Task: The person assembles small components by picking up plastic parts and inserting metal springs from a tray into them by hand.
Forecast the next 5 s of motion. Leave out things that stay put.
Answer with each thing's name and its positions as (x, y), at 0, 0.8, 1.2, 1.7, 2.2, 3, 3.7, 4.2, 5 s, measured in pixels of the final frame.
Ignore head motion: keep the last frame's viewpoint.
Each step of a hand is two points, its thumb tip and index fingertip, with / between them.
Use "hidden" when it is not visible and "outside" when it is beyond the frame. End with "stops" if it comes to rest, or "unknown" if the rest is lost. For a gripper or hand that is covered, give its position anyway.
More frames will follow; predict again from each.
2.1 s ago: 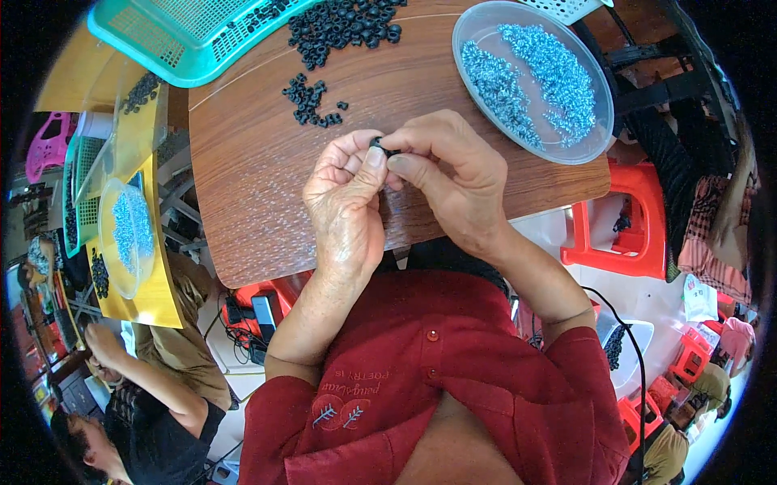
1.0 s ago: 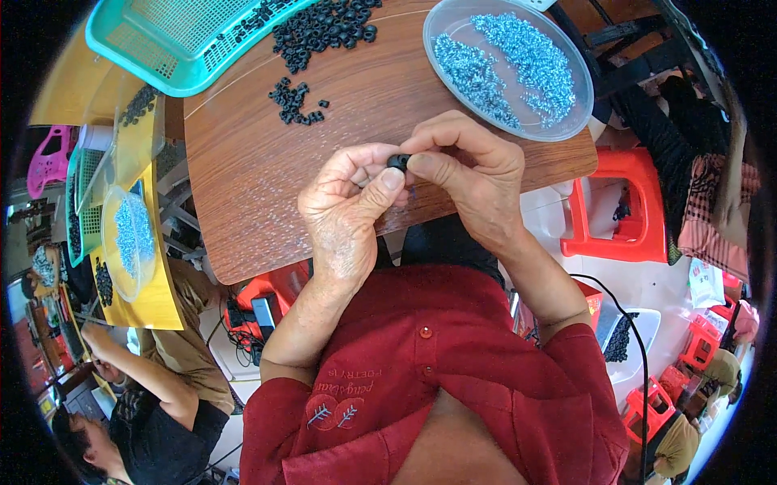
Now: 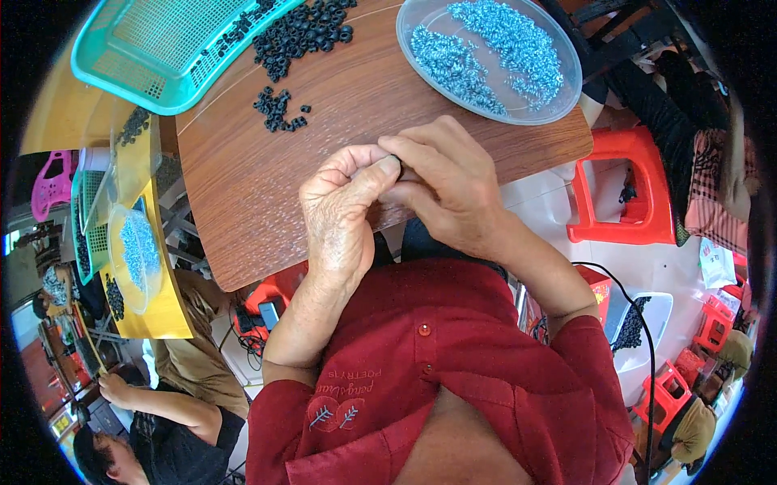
pile of black plastic caps: (318, 29) (318, 29) (318, 29) (318, 29) (320, 35) (320, 51) (337, 52) (330, 54) (330, 54)
left hand: (382, 159)/(384, 153) (387, 159)/(397, 164) (390, 96)/(397, 110) unknown
right hand: (392, 189)/(393, 144) (401, 174)/(398, 147) (393, 126)/(392, 76) (474, 71)/(472, 37) (466, 85)/(463, 65) (509, 42)/(498, 32) (501, 59)/(491, 53) (504, 58)/(489, 53) (478, 56)/(480, 54)

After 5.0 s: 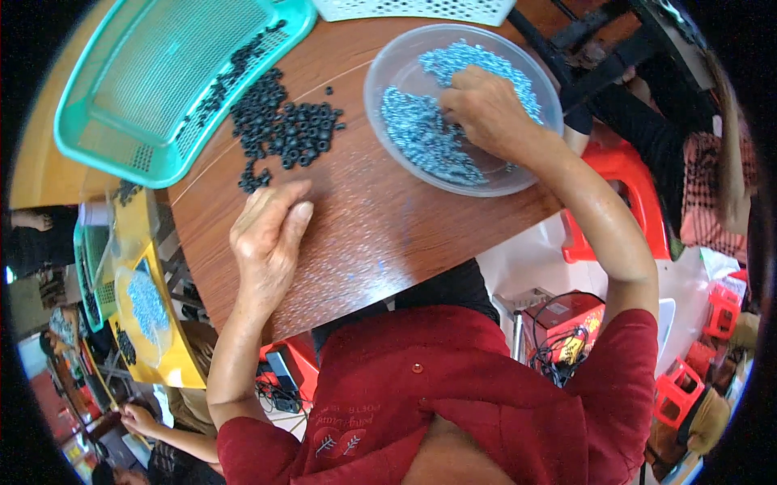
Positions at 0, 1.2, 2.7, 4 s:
black round plastic cap: hidden hidden (346, 238) (329, 238)
small blue metal spring: hidden (446, 142) (357, 236) hidden
left hand: (305, 208)/(302, 191) (328, 138)/(313, 137) (348, 251)/(333, 221) (333, 252)/(323, 224)
right hand: (452, 113)/(454, 111) (454, 150)/(456, 145) (362, 247)/(367, 239) (334, 234)/(347, 229)

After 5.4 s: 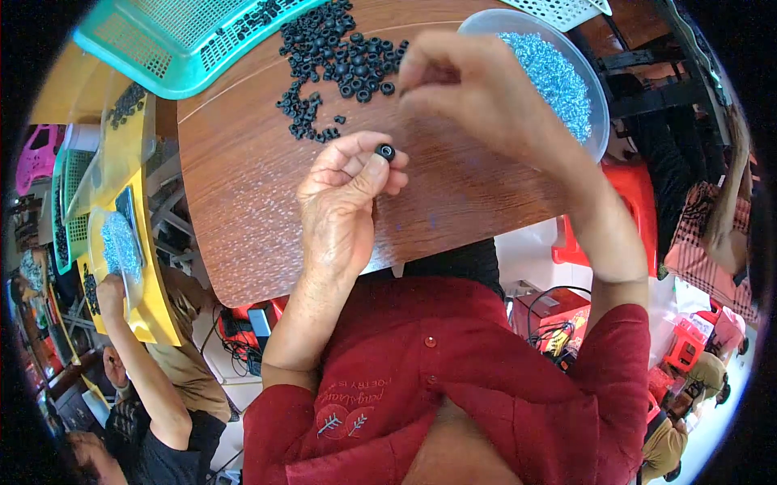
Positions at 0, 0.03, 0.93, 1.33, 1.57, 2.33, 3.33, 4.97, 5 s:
black round plastic cap: (385, 152) (387, 154) (426, 202) (434, 204) (438, 206) (447, 205) (459, 205) hidden hidden
small black plastic insert: (406, 110) (406, 110) (436, 204) (445, 204) (448, 210) (454, 201) (462, 196) hidden hidden
left hand: (382, 161)/(382, 142) (384, 163)/(384, 143) (427, 212)/(420, 182) (433, 214)/(430, 187) (438, 216)/(436, 189) (448, 214)/(449, 192) (451, 210)/(462, 209) (390, 100)/(388, 91) (393, 98)/(391, 91)
right hand: (414, 102)/(415, 86) (418, 117)/(419, 100) (449, 209)/(447, 196) (455, 215)/(453, 198) (457, 219)/(454, 205) (466, 208)/(462, 197) (455, 222)/(470, 191) outside outside

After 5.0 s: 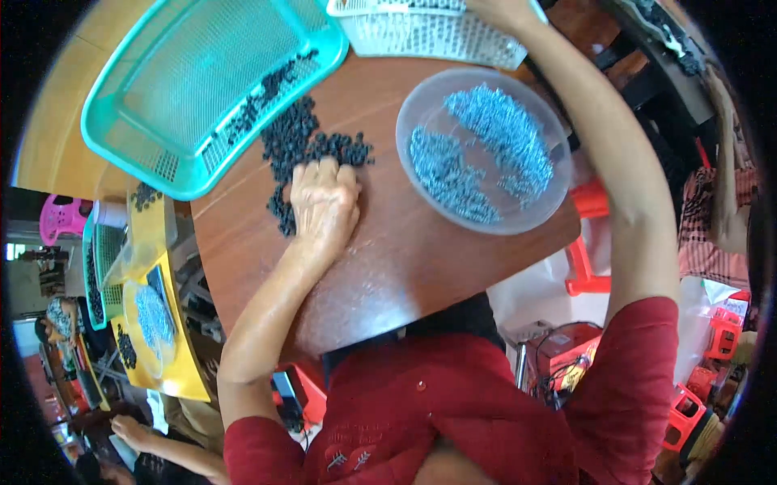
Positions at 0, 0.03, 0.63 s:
left hand: (356, 188)/(352, 182) (358, 187)/(353, 182) (370, 253)/(384, 231)
right hand: outside outside (408, 250)/(404, 237)

